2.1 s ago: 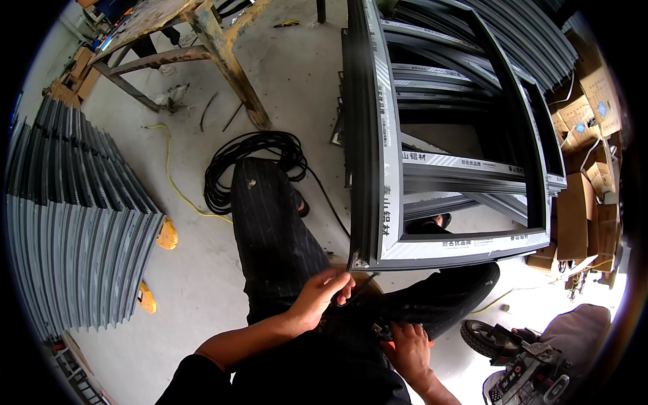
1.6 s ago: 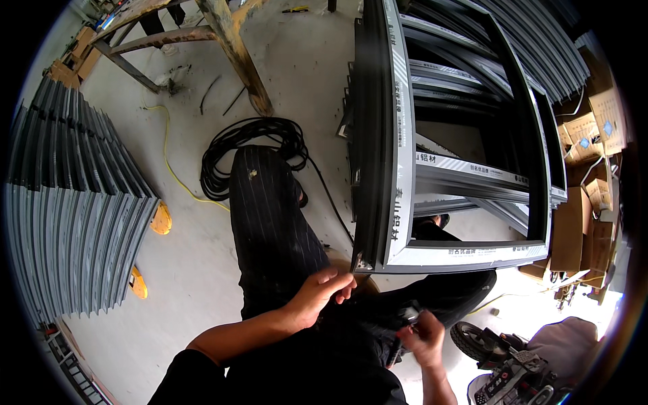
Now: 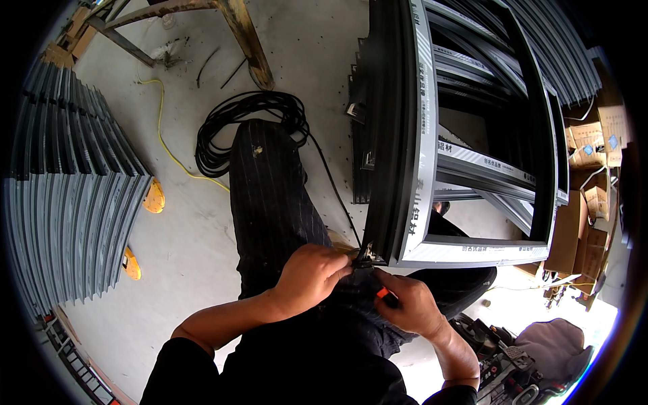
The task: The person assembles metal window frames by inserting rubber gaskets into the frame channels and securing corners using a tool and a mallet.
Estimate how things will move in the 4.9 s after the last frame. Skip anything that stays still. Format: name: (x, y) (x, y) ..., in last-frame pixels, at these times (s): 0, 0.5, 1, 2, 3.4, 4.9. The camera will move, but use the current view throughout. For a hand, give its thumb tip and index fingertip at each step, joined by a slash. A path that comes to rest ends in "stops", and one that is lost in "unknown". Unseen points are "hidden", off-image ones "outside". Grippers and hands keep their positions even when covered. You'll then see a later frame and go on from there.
grey aluminium window frame: (471, 132) (471, 132) (471, 132) (471, 132) (475, 132) (478, 105)
orange-handled cutting pliers: (380, 288) (402, 308) (396, 336) stops
long black rubber gasket strip: (339, 202) (341, 200) (344, 194) (342, 195) (344, 197) (407, 261)
left hand: (349, 271)/(340, 267) (350, 270)/(345, 269) (358, 271)/(361, 273) (363, 242)/(366, 245) (363, 262)/(364, 263) (286, 181)/(289, 190)
right hand: (381, 303)/(378, 273) (400, 318)/(402, 287) (405, 326)/(405, 310) (365, 297)/(365, 293) (398, 271)/(401, 267) (448, 222)/(458, 240)

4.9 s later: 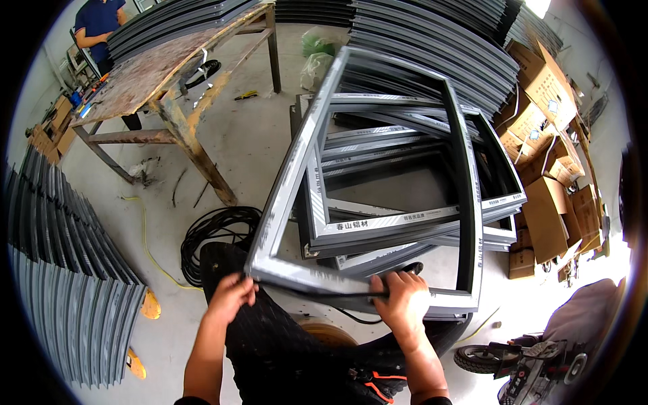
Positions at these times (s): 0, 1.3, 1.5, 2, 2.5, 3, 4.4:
grey aluminium window frame: (380, 177) (393, 174) (392, 173) (394, 173) (386, 177) stops
orange-handled cutting pliers: (377, 382) (377, 382) (377, 382) (377, 382) (377, 382) (377, 382) (345, 332)
long black rubber gasket strip: (354, 318) (346, 295) (350, 291) (343, 296) (368, 317) (359, 319) (338, 308)
left hand: (249, 279)/(254, 285) (256, 230)/(259, 234) (254, 230)/(257, 234) (253, 229)/(257, 233) (363, 326)/(366, 312) (357, 323)/(354, 317) (331, 315)/(326, 311)
right hand: (376, 279)/(391, 290) (400, 299)/(404, 295) (398, 299)/(403, 294) (401, 295)/(403, 293) (379, 323)/(381, 319) (367, 325)/(371, 317) (329, 346)/(329, 337)

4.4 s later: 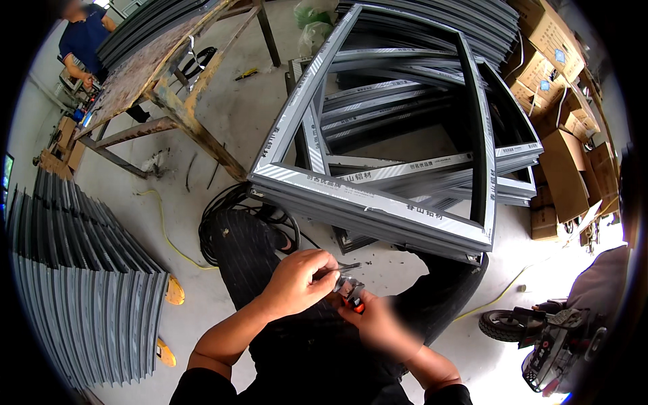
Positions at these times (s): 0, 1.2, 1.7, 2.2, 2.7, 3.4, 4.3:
orange-handled cutting pliers: (352, 295) (348, 289) (372, 311) (388, 351) stops
long black rubber gasket strip: (342, 267) (366, 268) (369, 276) (334, 256) (331, 229) (326, 222) (340, 225)
left hand: (336, 276)/(330, 271) (329, 286)/(321, 281) (372, 282)/(370, 272) (403, 268)/(407, 258) (277, 212)/(278, 215) (261, 195)/(269, 204) (300, 207)/(300, 218)
right hand: (339, 311)/(339, 302) (348, 299)/(355, 284) (368, 320)/(380, 310) (383, 317)/(393, 298) (385, 244)/(382, 240) (390, 234)/(386, 233) (391, 234)/(387, 241)

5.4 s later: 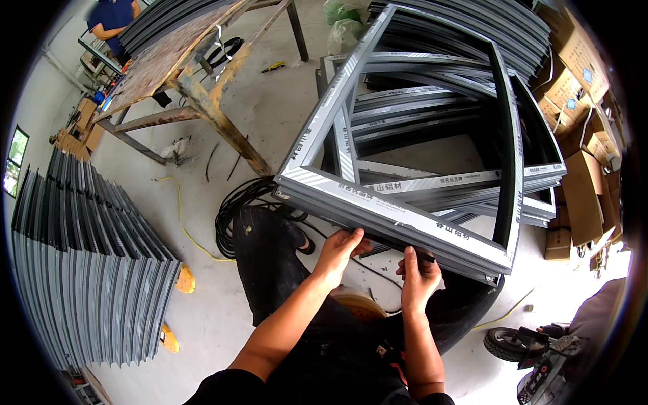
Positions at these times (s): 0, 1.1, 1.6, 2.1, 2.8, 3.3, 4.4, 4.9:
grey aluminium window frame: (417, 137) (425, 135) (433, 140) (433, 134) (432, 141) (437, 142) (429, 143) (421, 143)
long black rubber gasket strip: (385, 243) (410, 259) (415, 258) (413, 254) (425, 259) (422, 261) (423, 259) (408, 252)
left hand: (361, 229)/(365, 240) (391, 244)/(391, 251) (402, 249)/(402, 253) (374, 233)/(378, 241) (417, 263)/(425, 256) (411, 261)/(421, 255) (413, 269)/(425, 256) (382, 257)/(398, 248)
right hand: (411, 249)/(408, 251) (438, 273)/(430, 270) (437, 260)/(424, 265) (456, 265)/(443, 271) (437, 260)/(426, 268) (437, 259)/(422, 264) (437, 256)/(426, 265) (430, 258)/(426, 262)

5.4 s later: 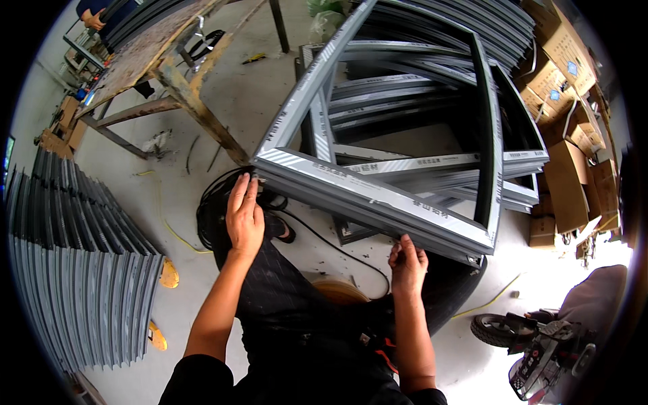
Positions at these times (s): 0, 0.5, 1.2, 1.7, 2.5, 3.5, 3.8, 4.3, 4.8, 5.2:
grey aluminium window frame: (397, 122) (397, 122) (408, 128) (411, 123) (412, 128) stops
long black rubber gasket strip: (349, 218) (400, 244) (402, 248) (401, 243) (354, 255) stops
left hand: (254, 201)/(256, 181) (386, 240)/(387, 241) (404, 242)/(407, 245) (384, 227)/(393, 244) (351, 227)/(348, 230) (360, 271)/(365, 271) (366, 327)/(373, 312) (370, 333)/(381, 313) (366, 324)/(375, 310) (366, 322)/(378, 308)
right hand: (408, 236)/(406, 243) (424, 243)/(421, 246) (417, 243)/(413, 245) (428, 249)/(424, 252) unknown

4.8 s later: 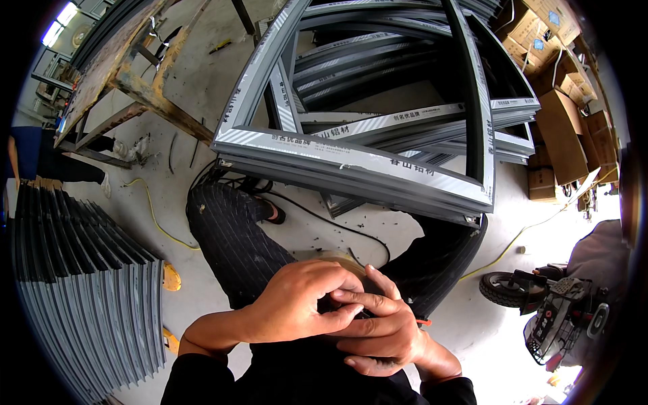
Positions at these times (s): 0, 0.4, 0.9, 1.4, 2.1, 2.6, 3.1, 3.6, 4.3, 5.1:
grey aluminium window frame: (370, 83) (370, 83) (370, 83) (370, 83) (370, 83) (370, 83) (351, 66) (341, 48) (352, 39) (369, 42)
orange-handled cutting pliers: (423, 323) (423, 323) (423, 323) (423, 323) (423, 323) (382, 333) (404, 318) (370, 313) (311, 299) (335, 304)
left hand: (351, 308)/(358, 291) (349, 307)/(360, 289) (364, 304)/(347, 294) (355, 295)/(356, 294) (340, 294)/(342, 282) (287, 234)/(293, 217) (365, 143)/(346, 137) (357, 159)/(343, 162) (365, 155)/(351, 167) (402, 214)/(388, 228)
right hand: (349, 354)/(353, 347) (357, 357)/(358, 348) (345, 352)/(347, 347) (353, 356)/(360, 350) (335, 339)/(345, 329) (373, 314)/(379, 304) (361, 308)/(371, 303) (305, 238)/(303, 225) (374, 298)/(355, 288) (452, 73)/(461, 73)

